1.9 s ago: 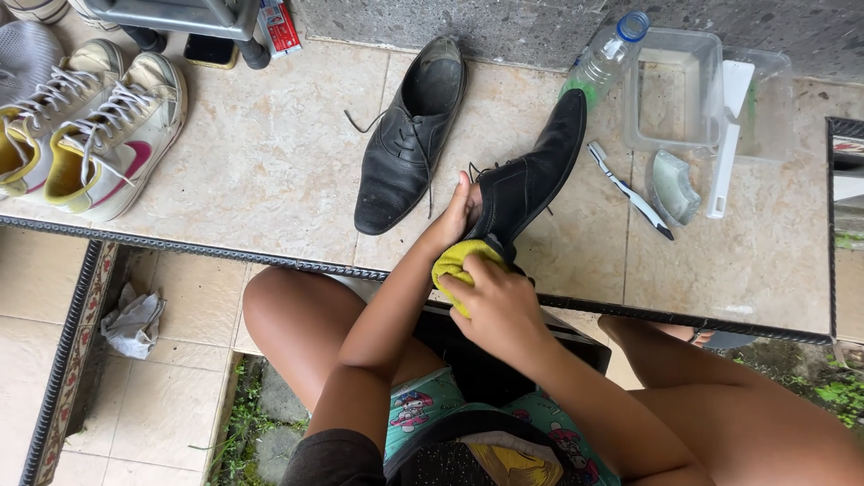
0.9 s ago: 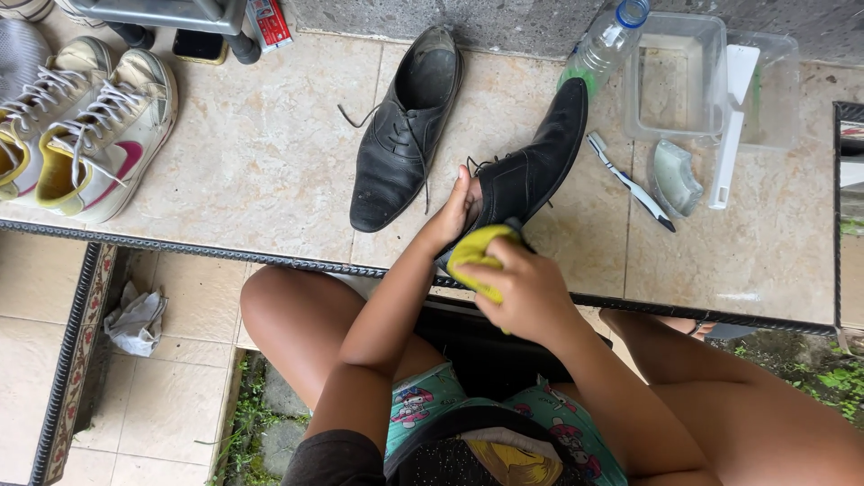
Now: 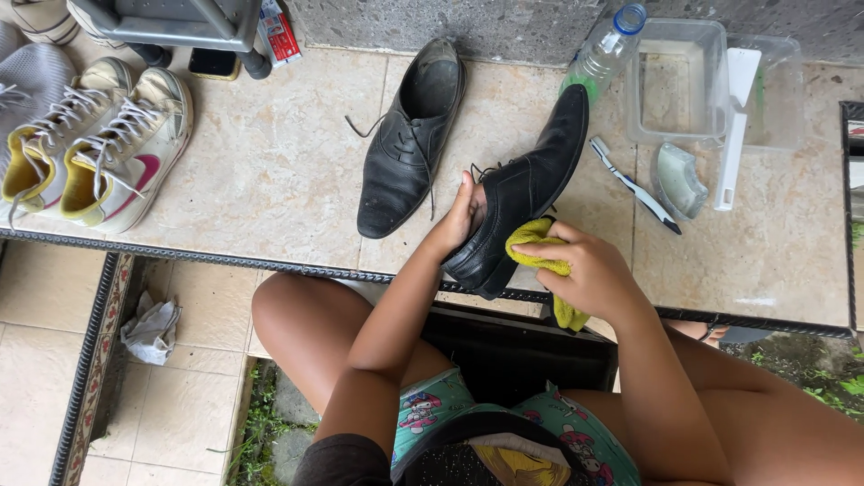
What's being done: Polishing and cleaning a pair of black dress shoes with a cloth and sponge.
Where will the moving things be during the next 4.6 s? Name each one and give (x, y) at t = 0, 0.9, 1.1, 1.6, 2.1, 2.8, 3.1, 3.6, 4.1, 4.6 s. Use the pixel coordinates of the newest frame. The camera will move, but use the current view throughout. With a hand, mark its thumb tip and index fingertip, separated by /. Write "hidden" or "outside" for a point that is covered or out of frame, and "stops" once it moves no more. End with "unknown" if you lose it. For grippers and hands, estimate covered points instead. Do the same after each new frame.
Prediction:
yellow and gray cloth: (544, 257) (554, 254) (562, 249) (566, 239) (555, 251) (533, 270) (529, 272) (534, 275) (542, 270) (543, 243)
left hand: (467, 172)/(525, 193) (465, 169)/(520, 192) (467, 168)/(527, 188) (479, 158)/(515, 207) (469, 171)/(520, 178) (467, 168)/(520, 190) (464, 170)/(511, 190) (466, 163)/(520, 189) (469, 163)/(524, 188) (471, 166)/(527, 182)
right hand: (545, 274)/(519, 254) (553, 253)/(531, 229) (567, 238)/(548, 207) (567, 231)/(556, 199) (557, 249)/(537, 218) (535, 285)/(516, 257) (527, 281)/(511, 258) (535, 281)/(512, 252) (542, 280)/(522, 250) (559, 256)/(582, 187)

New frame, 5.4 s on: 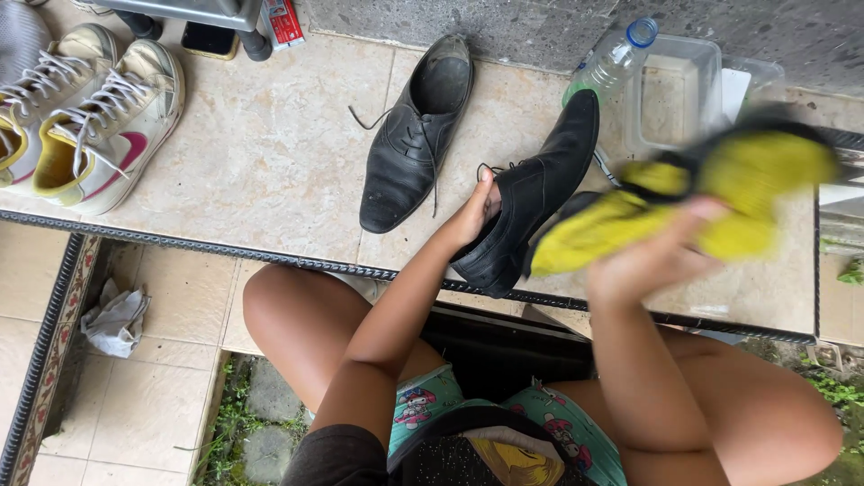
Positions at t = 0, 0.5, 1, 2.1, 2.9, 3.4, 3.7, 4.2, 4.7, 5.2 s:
black dress shoe: (533, 192) (543, 173) (522, 201) (524, 186) (520, 193) (530, 187) (531, 172) (523, 178) (531, 168) (529, 170)
yellow and gray cloth: (682, 200) (474, 235) (548, 176) (530, 206) (511, 225) (524, 232) (541, 249) (593, 250) (609, 247) (579, 253)
left hand: (484, 170)/(536, 186) (487, 162)/(527, 185) (494, 157)/(546, 200) (483, 158)/(536, 184) (481, 169)/(518, 211) (466, 137)/(535, 168) (479, 138)/(535, 158) (513, 291)/(510, 255) (524, 244)/(553, 248) (500, 204)/(500, 195)
right hand: (703, 207)/(738, 189) (463, 268)/(481, 255) (544, 187)/(555, 187) (531, 200)/(529, 186) (527, 175)/(534, 172) (549, 196)/(551, 160) (559, 218)/(562, 187) (632, 222)/(636, 189) (676, 223)/(652, 205) (599, 230)/(607, 195)

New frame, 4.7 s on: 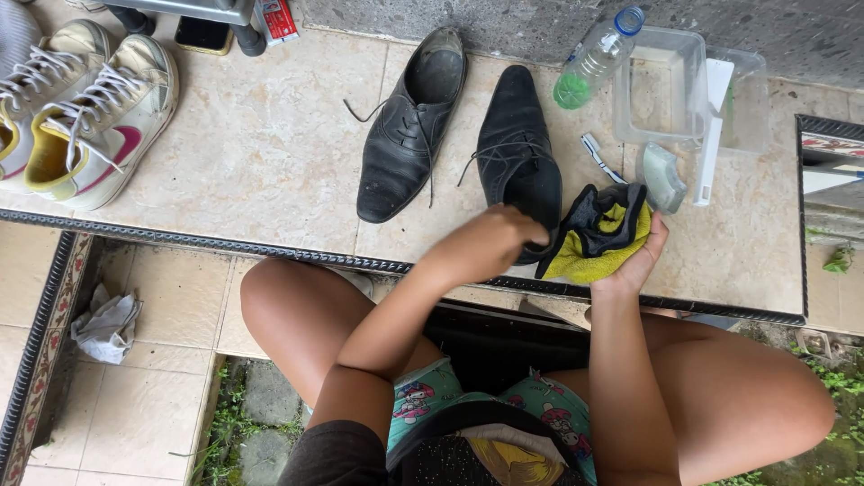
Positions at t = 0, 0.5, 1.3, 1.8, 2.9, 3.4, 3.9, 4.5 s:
black dress shoe: (518, 162) (517, 164) (509, 158) (509, 157) (495, 175) (485, 168) (493, 147) (514, 167)
yellow and gray cloth: (597, 236) (567, 234) (564, 249) stops
left hand: (514, 237)/(542, 240) (489, 198)/(488, 190) (489, 200)/(479, 200) (490, 198)/(479, 195) (491, 172)/(497, 155) (486, 149)/(484, 138) (488, 113)/(483, 114) (505, 124)/(496, 124)
right hand: (660, 215)/(637, 197) (586, 221)/(593, 186) (519, 178)/(539, 168) (506, 186)/(531, 163) (509, 172)/(513, 155) (559, 134)/(525, 116) (585, 176)/(551, 174) (579, 176)/(552, 178)

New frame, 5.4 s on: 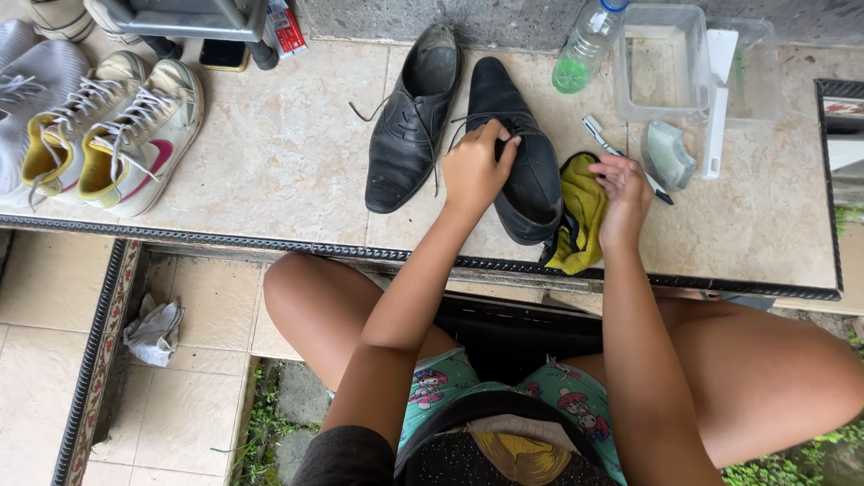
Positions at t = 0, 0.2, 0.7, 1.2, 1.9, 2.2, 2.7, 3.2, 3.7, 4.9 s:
black dress shoe: (516, 151) (517, 149) (517, 146) (522, 183) (524, 179) (521, 194) (501, 188) (501, 185) (499, 188) (471, 189)
yellow and gray cloth: (578, 216) (578, 216) (584, 203) (636, 198) (649, 207) (610, 211) (577, 196) (572, 199) (562, 202) (553, 228)
left hand: (514, 141)/(501, 140) (517, 148)/(504, 138) (500, 130)/(509, 92) (519, 178)/(519, 145) (573, 236)/(554, 250) (498, 222)/(502, 249) (447, 199)/(463, 237) (451, 197)/(466, 237) (458, 200)/(465, 242) (412, 200)/(409, 229)
right hand: (634, 164)/(602, 157) (646, 174)/(629, 170) (564, 239)/(573, 191) (676, 188)/(680, 175) (697, 198)/(705, 197) (600, 203)/(601, 186) (551, 230)/(534, 224) (564, 237)/(536, 235) (566, 241)/(538, 238) (518, 199)/(502, 187)

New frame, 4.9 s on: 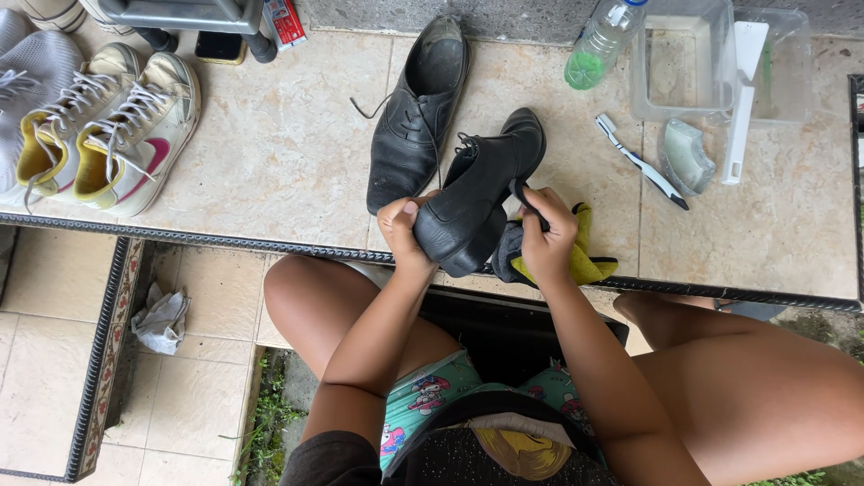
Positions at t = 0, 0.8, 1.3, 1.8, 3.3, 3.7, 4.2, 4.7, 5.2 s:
black dress shoe: (478, 193) (455, 188) (455, 197) (451, 199) (467, 185) (487, 179) (493, 159) (535, 169) (590, 231)
yellow and gray cloth: (560, 250) (559, 249) (571, 250) (564, 252) (569, 237) (577, 248) (575, 250) (578, 222) (650, 265)
left hand: (416, 204)/(413, 233) (377, 189)/(382, 195) (365, 185)/(371, 198) (361, 182)/(366, 204) (380, 194)/(389, 211) (411, 216)/(434, 228) (427, 195)/(449, 217) (511, 169)/(502, 216) (597, 257)/(613, 225)
right hand: (528, 202)/(511, 190) (531, 197)/(517, 176) (548, 201)/(536, 179) (557, 190)/(551, 169) (549, 189)/(533, 171) (509, 232)/(488, 226) (518, 244)/(507, 233) (526, 240)/(564, 202) (595, 277)/(660, 207)

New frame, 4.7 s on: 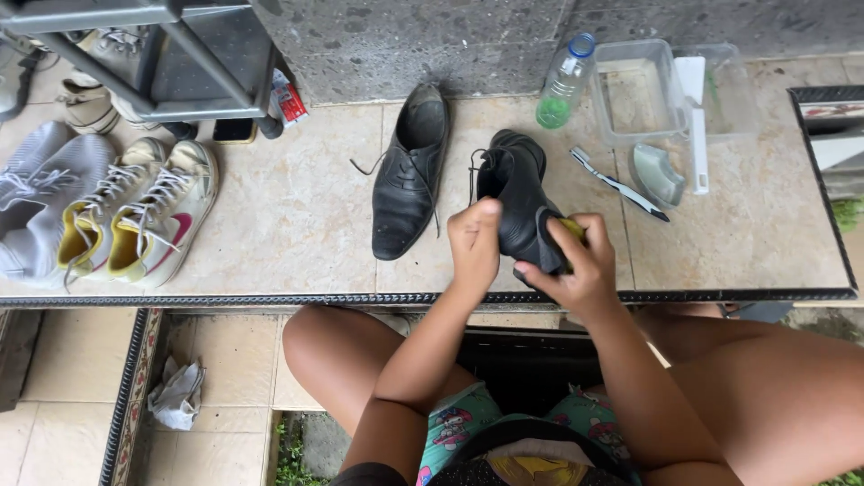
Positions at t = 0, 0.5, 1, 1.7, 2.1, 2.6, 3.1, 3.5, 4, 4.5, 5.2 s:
black dress shoe: (517, 196) (571, 237) (562, 198) (522, 176) (519, 171) (518, 173) (513, 162) (514, 161) (521, 160) (510, 157) (478, 156)
yellow and gray cloth: (563, 238) (630, 261) (610, 264) (574, 241) (580, 253) (572, 229) (579, 230) (579, 225) (565, 219) (543, 242) (536, 242)
left hand: (496, 198)/(495, 240) (581, 258)/(589, 229) (567, 190)/(571, 172) (523, 137)/(527, 142) (515, 126)/(519, 132) (517, 125)/(516, 130) (511, 105)/(512, 107) (508, 101)/(511, 103) (519, 100)/(518, 104) (502, 97)/(501, 101) (456, 102)/(458, 105)
right hand: (520, 260)/(548, 222) (585, 279)/(627, 211) (582, 223)/(605, 182) (562, 193)/(557, 165) (549, 221)/(541, 199) (560, 185)/(550, 160) (567, 174)/(550, 159) (563, 168)/(545, 154) (589, 160)/(557, 162) (565, 209)/(540, 210) (533, 236)/(513, 234)

